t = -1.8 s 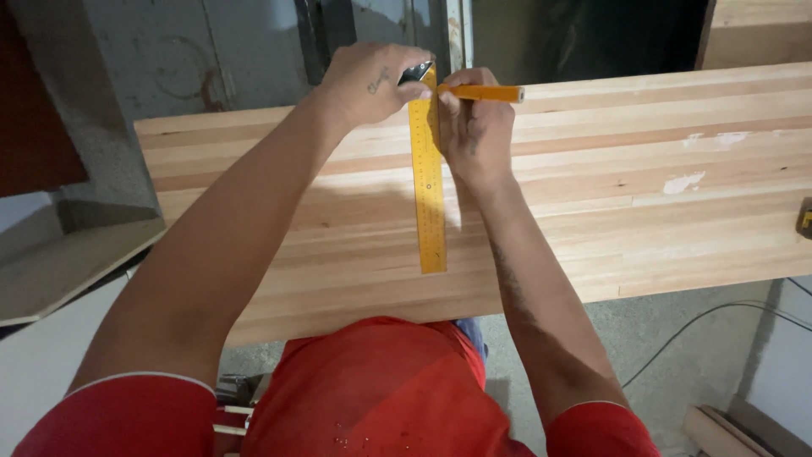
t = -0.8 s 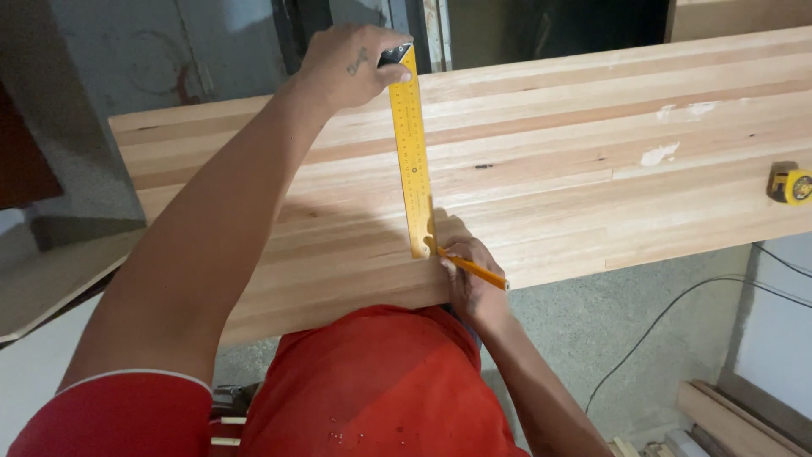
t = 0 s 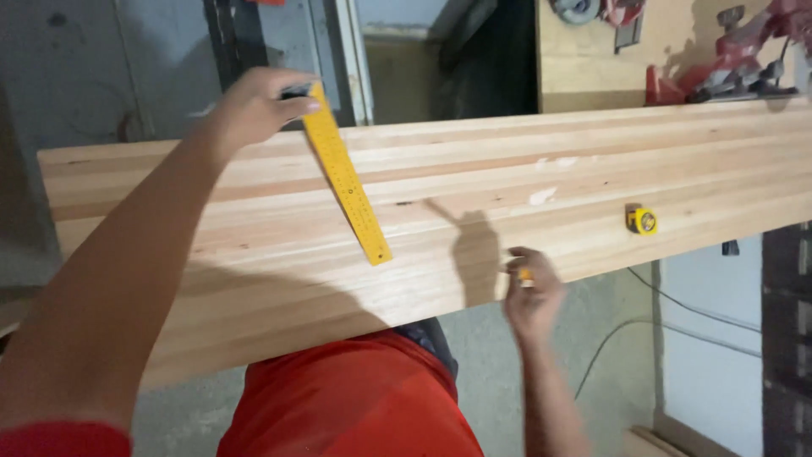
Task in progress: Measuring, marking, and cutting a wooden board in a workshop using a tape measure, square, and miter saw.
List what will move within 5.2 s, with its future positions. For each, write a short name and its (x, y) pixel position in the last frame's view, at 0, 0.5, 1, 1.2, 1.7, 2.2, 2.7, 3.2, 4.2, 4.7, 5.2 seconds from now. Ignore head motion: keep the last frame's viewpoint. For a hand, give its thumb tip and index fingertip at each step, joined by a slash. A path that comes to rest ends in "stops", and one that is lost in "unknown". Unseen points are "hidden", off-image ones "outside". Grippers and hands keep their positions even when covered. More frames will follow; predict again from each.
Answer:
yellow try square with black handle: (344, 175) (332, 257) stops
orange carpenter's pencil: (524, 275) (642, 225) (579, 264) (536, 262) (577, 117) (596, 109) (617, 100) (605, 95) (580, 84) (601, 89) (599, 82)
yellow tape measure: (642, 221) (654, 213) (546, 251) (510, 238) (601, 117) (613, 106) (624, 99) (632, 96) (601, 122) (603, 123) (611, 108)
left hand: (317, 106)/(316, 89) (287, 244)/(270, 258) (525, 257)/(517, 255) (500, 255)/(506, 249) (264, 131)/(271, 122) (329, 117)/(340, 123) (344, 121)/(355, 123) (349, 119)/(357, 116) (346, 113)/(353, 112) (341, 112)/(350, 120) (348, 110)/(356, 114)
right hand: (522, 267)/(510, 264) (648, 229)/(652, 206) (578, 269)/(560, 212) (537, 263)/(542, 212) (599, 127)/(584, 116) (597, 113)/(598, 107) (627, 108)/(621, 112) unknown

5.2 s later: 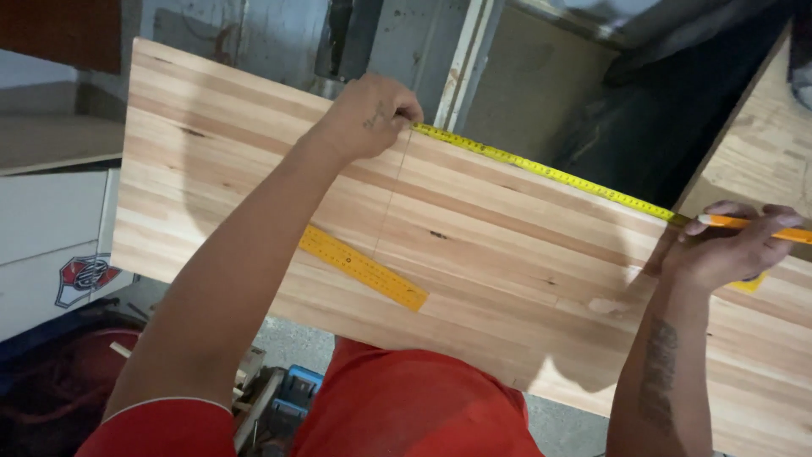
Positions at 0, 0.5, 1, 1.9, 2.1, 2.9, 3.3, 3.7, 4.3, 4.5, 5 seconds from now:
orange carpenter's pencil: (759, 228) (737, 222) (776, 219) (780, 253) (796, 266) (811, 272) (794, 263) (811, 256) (792, 258) stops
yellow tape measure: (749, 277) (733, 272) (736, 272) (784, 279) (800, 292) outside outside outside (807, 285) (808, 281) (804, 278)
left hand: (409, 118)/(419, 125) (404, 124)/(417, 125) (410, 120)/(413, 130) (422, 123)/(428, 125) (420, 125)/(431, 125) (442, 131)/(444, 132) (416, 121)/(417, 120) (429, 119)/(428, 121) (423, 114)/(426, 116) (415, 110)/(418, 115) (411, 109)/(415, 115)
right hand: (790, 214)/(761, 214) (725, 195)/(736, 215) (724, 196)/(740, 216) (725, 219)/(736, 234) (737, 230)/(752, 241) (752, 241)/(762, 249) (730, 241)/(743, 247) (754, 237)/(776, 242) (737, 237)/(763, 239) (745, 235)/(771, 239) (738, 233)/(761, 236)

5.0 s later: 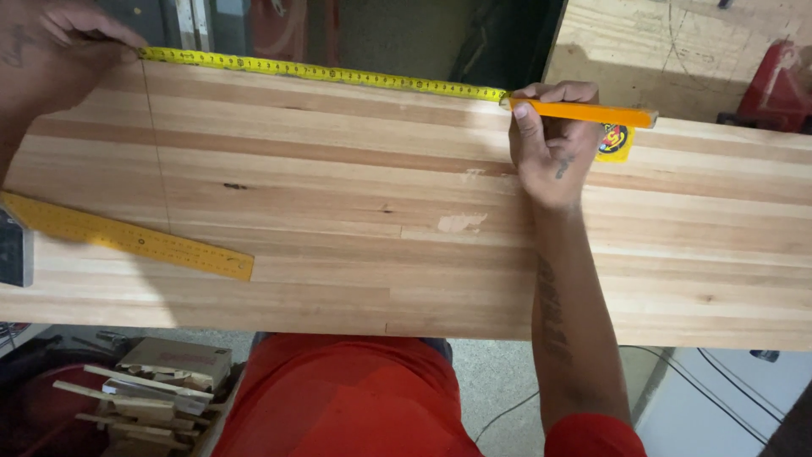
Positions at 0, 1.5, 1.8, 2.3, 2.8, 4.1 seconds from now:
yellow try square with black handle: (122, 236) (122, 236) (122, 236) (122, 236) (122, 236) (223, 261)
orange carpenter's pencil: (580, 112) (604, 114) (603, 120) (542, 205) (518, 248) (641, 380)
yellow tape measure: (614, 141) (617, 139) (618, 138) (613, 144) (525, 187) (683, 366)
left hand: (134, 38)/(144, 44) (137, 39)/(145, 46) (129, 31)/(139, 41) (128, 44)/(138, 37) (231, 172)/(245, 167) (72, 255)/(129, 213)
right hand: (518, 101)/(544, 99) (546, 103)/(567, 104) (549, 103)/(563, 114) (556, 147)/(554, 128) (491, 197)/(527, 163) (663, 353)/(711, 361)

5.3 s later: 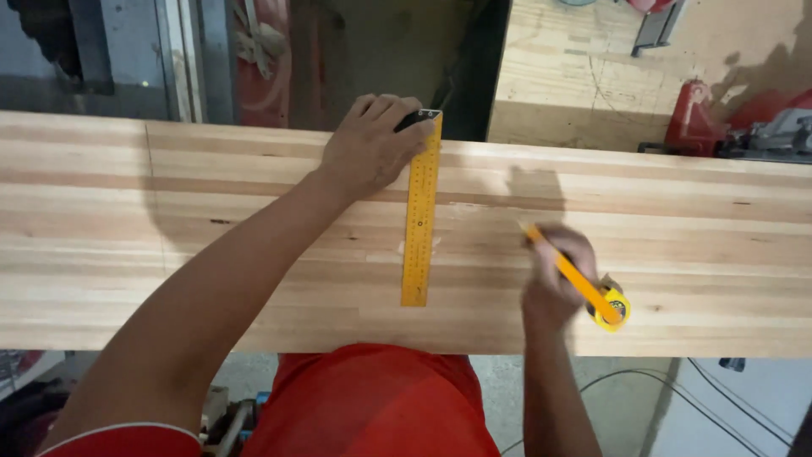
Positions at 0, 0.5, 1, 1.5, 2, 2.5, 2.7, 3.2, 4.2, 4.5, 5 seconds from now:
orange carpenter's pencil: (571, 273) (496, 164) (492, 165) (492, 167) (490, 168) (492, 161) (492, 161) (483, 157) (480, 155) (480, 154) (477, 226)
left hand: (421, 148)/(418, 138) (415, 147)/(431, 135) (405, 151)/(430, 130) (403, 151)/(429, 129) (405, 150)/(429, 130) (398, 151)/(429, 130) (402, 145)/(428, 130) (395, 145)/(428, 130) (392, 147)/(428, 129) (392, 147)/(428, 129) (406, 152)/(432, 131)
right hand: (547, 250)/(550, 248) (460, 149)/(470, 149) (454, 149)/(457, 150) (455, 150)/(460, 151) (454, 147)/(460, 151) (451, 144)/(458, 149) (451, 146)/(457, 149) (443, 138)/(444, 145) (442, 136)/(444, 139) (443, 138)/(446, 142) (445, 204)/(445, 214)

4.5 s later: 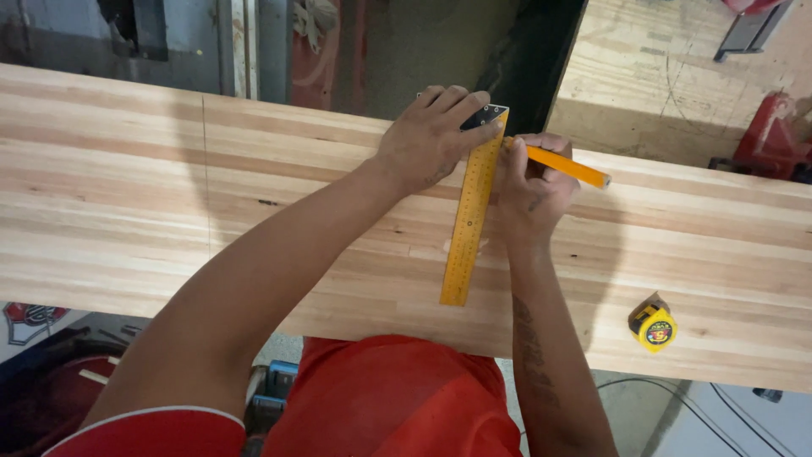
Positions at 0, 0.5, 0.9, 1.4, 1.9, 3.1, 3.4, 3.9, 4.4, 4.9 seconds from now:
yellow try square with black handle: (473, 208) (477, 213) (478, 214) (476, 215) (473, 213) (477, 216) (477, 221) (463, 211) (152, 371) outside
orange carpenter's pencil: (557, 163) (541, 237) (516, 312) (504, 348) (537, 214) (505, 345) (515, 384) outside (627, 438) outside
yellow tape measure: (655, 328) (655, 328) (655, 328) (655, 328) (655, 328) (655, 328) (655, 328) (655, 328) (663, 330) (523, 408)
left hand: (454, 142)/(497, 127) (468, 149)/(501, 130) (470, 150)/(499, 133) (471, 152)/(498, 136) (460, 149)/(498, 132) (467, 152)/(498, 139) (468, 153)/(497, 144) (427, 130)/(461, 114) (265, 369)/(277, 360) outside
right hand: (517, 140)/(520, 146) (508, 211)/(507, 222) (487, 285)/(488, 285) (478, 315)/(478, 318) (510, 194)/(507, 193) (479, 317)/(482, 320) (485, 351)/(491, 351) outside (625, 418)/(690, 415) outside

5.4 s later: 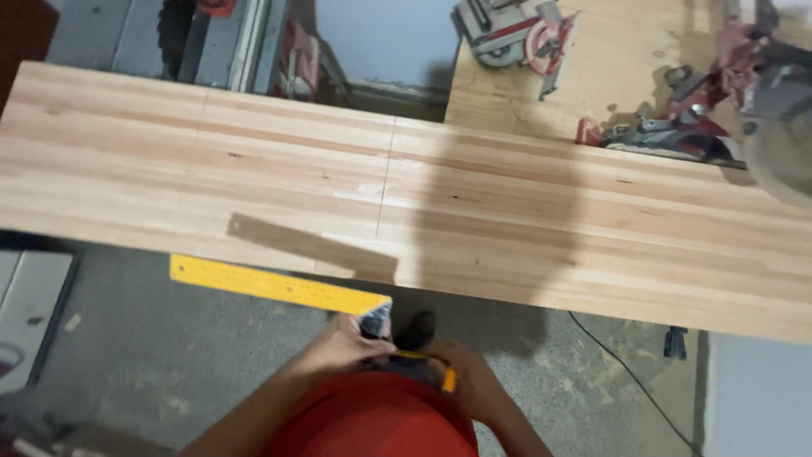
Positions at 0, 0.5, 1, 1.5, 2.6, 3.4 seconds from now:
yellow try square with black handle: (289, 289) (54, 197) (141, 290) (131, 291) (197, 382) outside
orange carpenter's pencil: (449, 378) (435, 432) (392, 351) (368, 372) (400, 412) hidden
yellow tape measure: (431, 366) (458, 443) (395, 379) (378, 402) (388, 408) (305, 427)
left hand: (393, 347)/(382, 341) (209, 203)/(197, 205) (254, 308)/(254, 325) (241, 317)/(235, 336) (290, 400)/(302, 380) (239, 450)/(244, 424)
right hand: (431, 363)/(422, 358) (422, 436)/(428, 449) (364, 342)/(355, 348) (347, 357)/(334, 366) (374, 384)/(361, 391) (247, 455)/(259, 418)

